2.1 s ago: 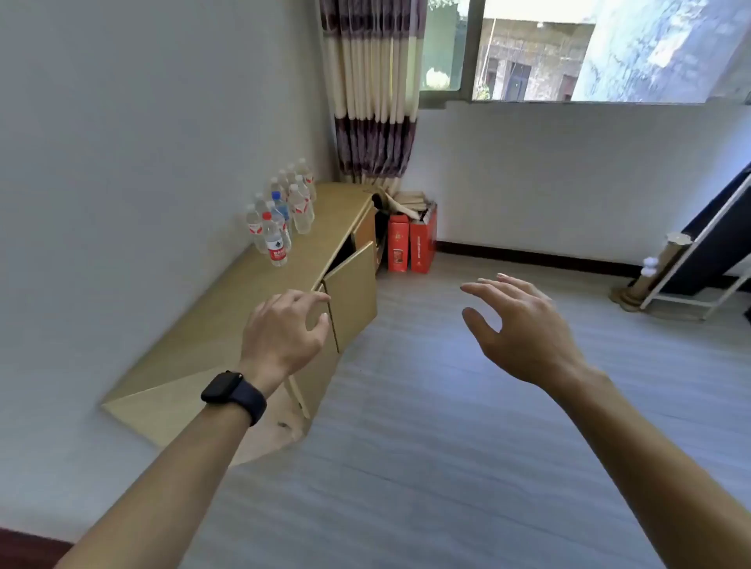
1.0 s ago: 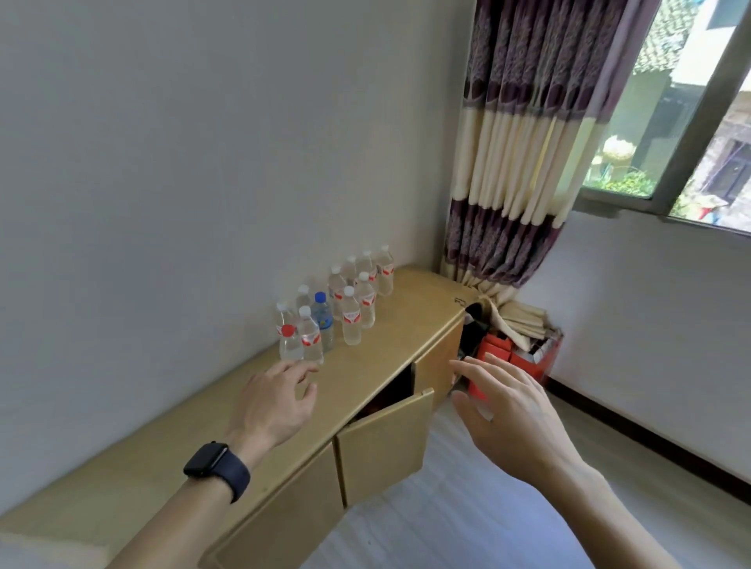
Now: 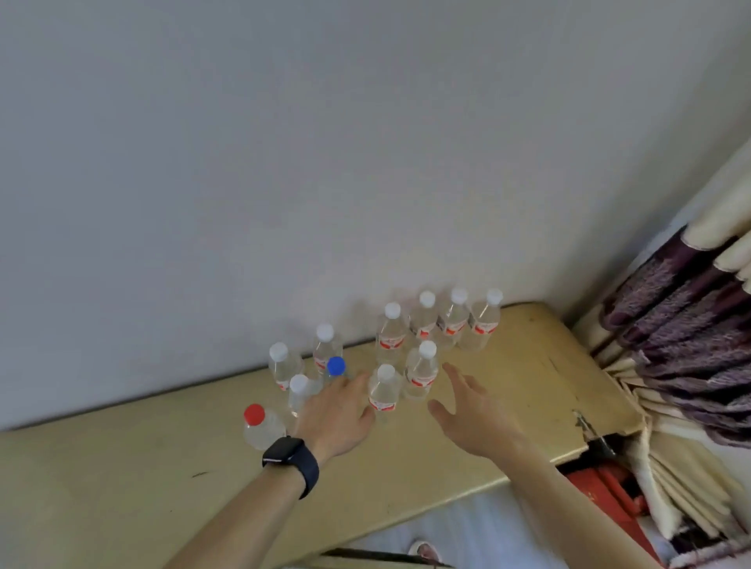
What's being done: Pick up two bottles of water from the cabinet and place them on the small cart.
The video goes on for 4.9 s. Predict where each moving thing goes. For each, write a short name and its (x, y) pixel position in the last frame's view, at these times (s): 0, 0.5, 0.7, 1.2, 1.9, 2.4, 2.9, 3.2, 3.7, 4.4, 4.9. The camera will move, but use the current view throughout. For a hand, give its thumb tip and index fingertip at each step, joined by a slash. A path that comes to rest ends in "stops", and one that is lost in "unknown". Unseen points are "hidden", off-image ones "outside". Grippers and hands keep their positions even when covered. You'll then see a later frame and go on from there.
clear water bottle with white cap and red-white label: (384, 392) (387, 390) (387, 395) (411, 428) outside hidden hidden hidden hidden hidden hidden
clear water bottle with white cap and red-white label: (421, 370) (415, 369) (421, 378) (472, 498) hidden hidden hidden hidden hidden hidden hidden
left hand: (369, 401)/(371, 371) (400, 365)/(378, 353) (396, 374)/(372, 361) (431, 426)/(430, 397) unknown
right hand: (431, 398)/(445, 360) (418, 344)/(429, 333) (428, 358)/(443, 350) (498, 488)/(514, 501) unknown

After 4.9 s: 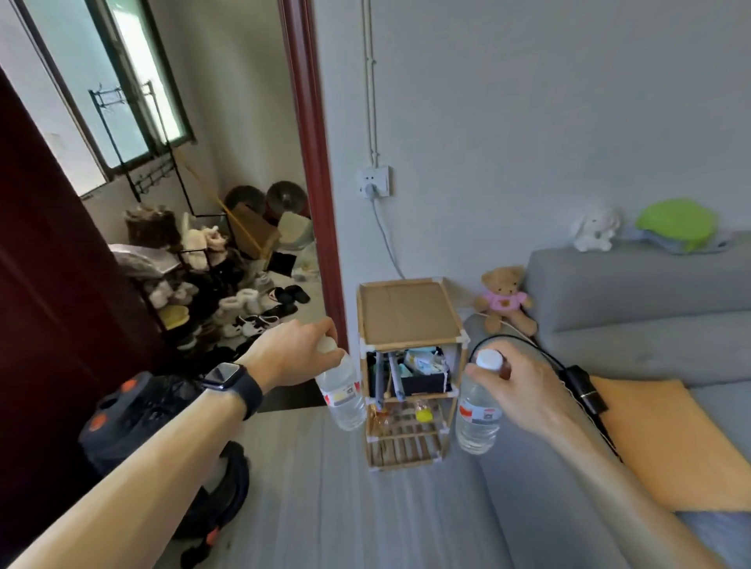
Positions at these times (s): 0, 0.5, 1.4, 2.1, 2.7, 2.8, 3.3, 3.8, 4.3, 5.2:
clear water bottle with white cap and red-white label: (340, 388) (364, 306) (414, 253) (417, 257) (419, 259) (419, 259) (418, 261) (418, 264) (417, 265) hidden
clear water bottle with white cap and red-white label: (480, 405) (452, 302) (442, 246) (438, 249) (436, 248) (437, 249) (437, 257) (437, 258) (436, 260) hidden
left hand: (342, 348)/(331, 344) (372, 278)/(362, 274) (413, 241)/(402, 242) (418, 260)/(417, 245) (424, 262)/(416, 247) (425, 261)/(415, 248) (426, 264)/(414, 252) (424, 271)/(406, 250) (400, 287)/(390, 277) (339, 567)/outside
right hand: (468, 368)/(481, 367) (452, 284)/(458, 283) (436, 247)/(440, 248) (432, 248)/(438, 246) (431, 256)/(431, 247) (432, 259)/(432, 247) (432, 267)/(434, 257) (433, 268)/(436, 260) (449, 279)/(443, 278) (334, 410)/(308, 422)

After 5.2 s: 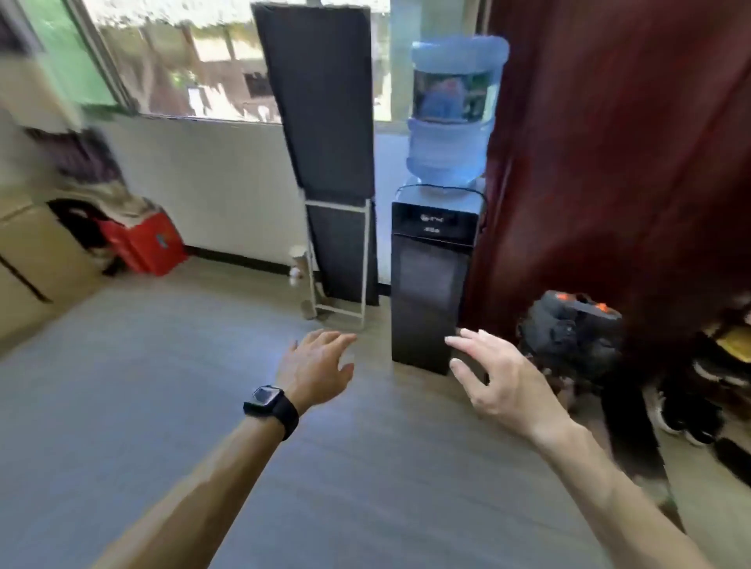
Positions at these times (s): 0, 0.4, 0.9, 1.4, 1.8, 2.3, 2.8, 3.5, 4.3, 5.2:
left hand: (353, 359)/(356, 327) outside outside outside outside outside outside outside outside outside
right hand: (453, 365)/(447, 341) (96, 280)/(92, 256) outside outside outside outside outside outside outside outside

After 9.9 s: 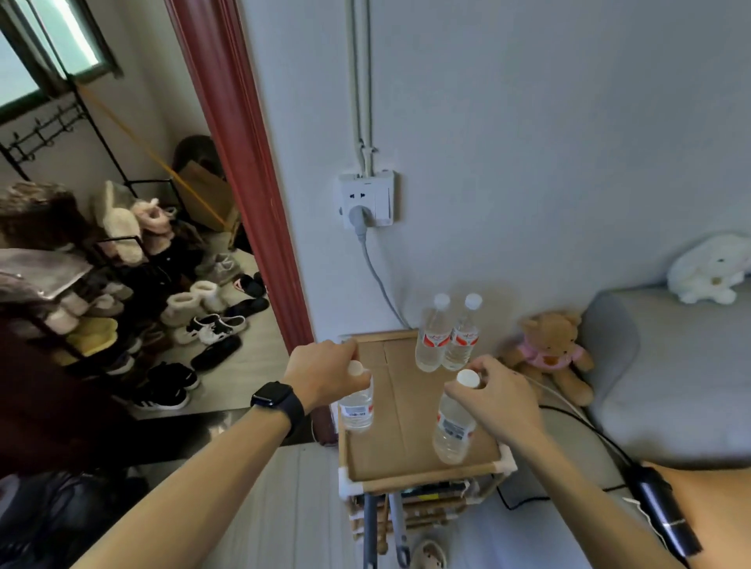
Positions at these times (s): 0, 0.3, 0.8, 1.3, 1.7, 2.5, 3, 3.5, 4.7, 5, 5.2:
clear water bottle with white cap and red-white label: (357, 399) (376, 352) (368, 324) (368, 327) (371, 327) (381, 331) stops
clear water bottle with white cap and red-white label: (456, 419) (428, 358) (404, 340) (405, 340) (406, 340) (408, 335) stops
left hand: (369, 366)/(348, 358) (377, 327)/(358, 325) (379, 304)/(362, 302) (376, 313)/(375, 303) (374, 315)/(374, 300) (385, 317)/(377, 305) (388, 335)/(378, 311) (388, 329)/(381, 311) (391, 330)/(386, 302) (392, 339)/(385, 300) (383, 331)/(375, 310)
right hand: (448, 382)/(464, 380) (424, 336)/(433, 336) (399, 316)/(403, 313) (398, 313)/(416, 305) (393, 310)/(417, 307) (402, 307)/(416, 306) (408, 319)/(411, 303) (404, 312)/(413, 302) stops

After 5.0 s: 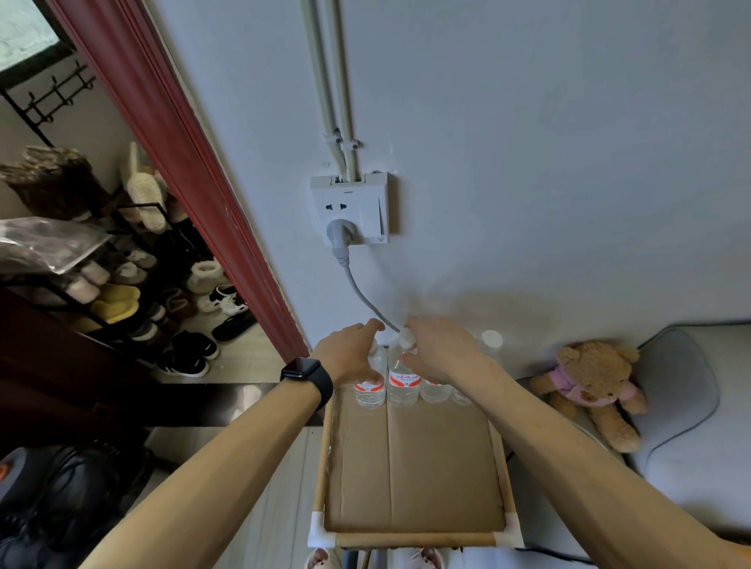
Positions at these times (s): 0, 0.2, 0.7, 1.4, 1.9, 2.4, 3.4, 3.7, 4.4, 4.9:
left hand: (382, 379)/(381, 326) (373, 367)/(367, 339) (376, 377)/(376, 324) (371, 369)/(364, 344) (371, 387)/(364, 324) (300, 454)/(293, 421) unknown
right hand: (405, 345)/(409, 333) (400, 342)/(411, 334) (404, 353)/(409, 329) (410, 353)/(412, 326) (420, 357)/(424, 320) (399, 465)/(395, 456) unknown

